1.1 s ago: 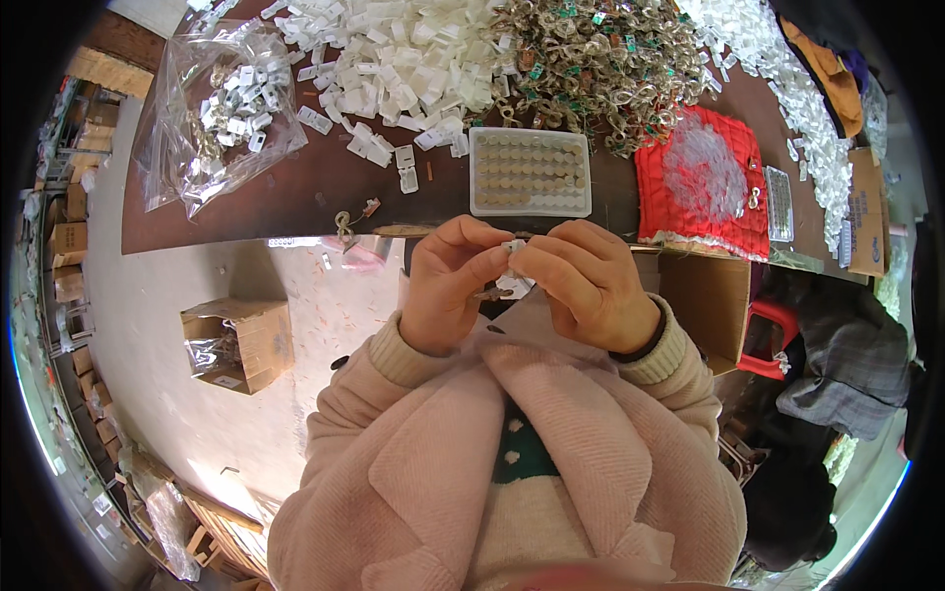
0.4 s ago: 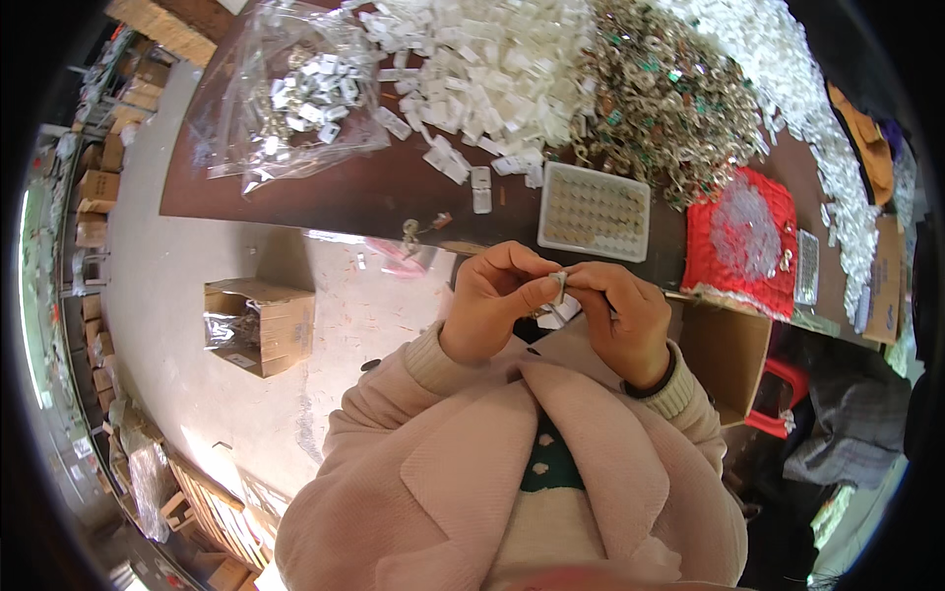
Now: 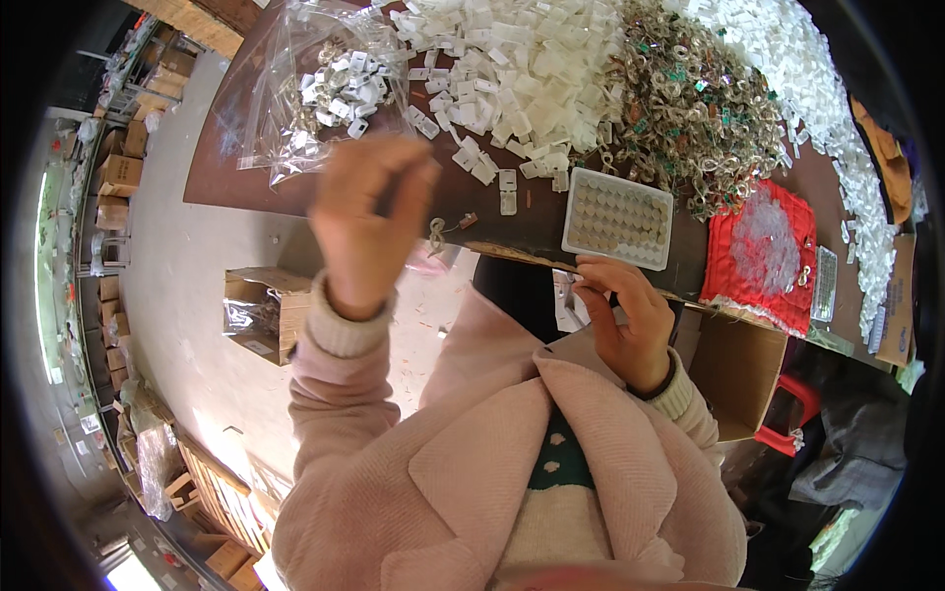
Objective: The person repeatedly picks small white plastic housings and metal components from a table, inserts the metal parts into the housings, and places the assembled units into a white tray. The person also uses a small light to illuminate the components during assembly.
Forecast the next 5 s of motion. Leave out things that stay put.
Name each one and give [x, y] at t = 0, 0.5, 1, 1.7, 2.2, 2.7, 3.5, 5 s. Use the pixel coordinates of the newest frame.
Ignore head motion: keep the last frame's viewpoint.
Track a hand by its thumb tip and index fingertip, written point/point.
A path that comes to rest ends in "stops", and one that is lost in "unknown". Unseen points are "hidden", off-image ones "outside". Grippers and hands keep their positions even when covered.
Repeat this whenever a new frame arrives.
small circuit board with coiled LED wire: [447, 229] [528, 286] [557, 286] [558, 281] [579, 274] [577, 282] [582, 288] [547, 285]
white hinged plastic housing: [508, 192] [508, 192] [508, 192] [508, 192] [576, 253] [571, 265] [559, 259] [548, 240]
left hand: [420, 171]/[411, 149] [517, 288]/[524, 263] [541, 297]/[560, 268] [514, 212]/[494, 204] [561, 284]/[564, 242] [560, 289]/[551, 263] [555, 286]/[531, 271] [525, 259]/[524, 245]
right hand: [581, 291]/[586, 272] [545, 296]/[556, 264] [573, 289]/[579, 279] [569, 297]/[572, 279] [588, 281]/[586, 262] [593, 285]/[598, 274] [574, 292]/[587, 262] [631, 248]/[628, 230]

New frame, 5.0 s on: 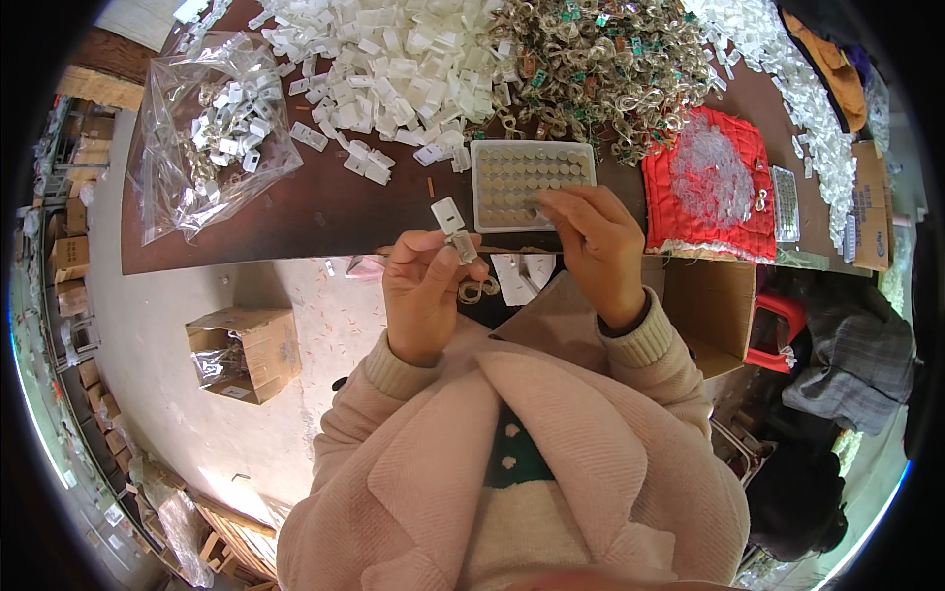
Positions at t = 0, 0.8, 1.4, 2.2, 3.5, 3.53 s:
small circuit board with coiled LED wire: [470, 275] [496, 278] [495, 293] [480, 285] [490, 297] [491, 298]
white hinged plastic housing: [453, 230] [489, 228] [492, 241] [476, 236] [501, 264] [499, 266]
left hand: [439, 253]/[435, 239] [477, 255]/[472, 236] [479, 265]/[477, 244] [460, 253]/[463, 240] [472, 265]/[486, 252] [471, 263]/[484, 249]
right hand: [556, 212]/[547, 195] [518, 256]/[513, 237] [513, 265]/[507, 250] [531, 223]/[517, 206] [511, 252]/[511, 231] [511, 264]/[510, 243]

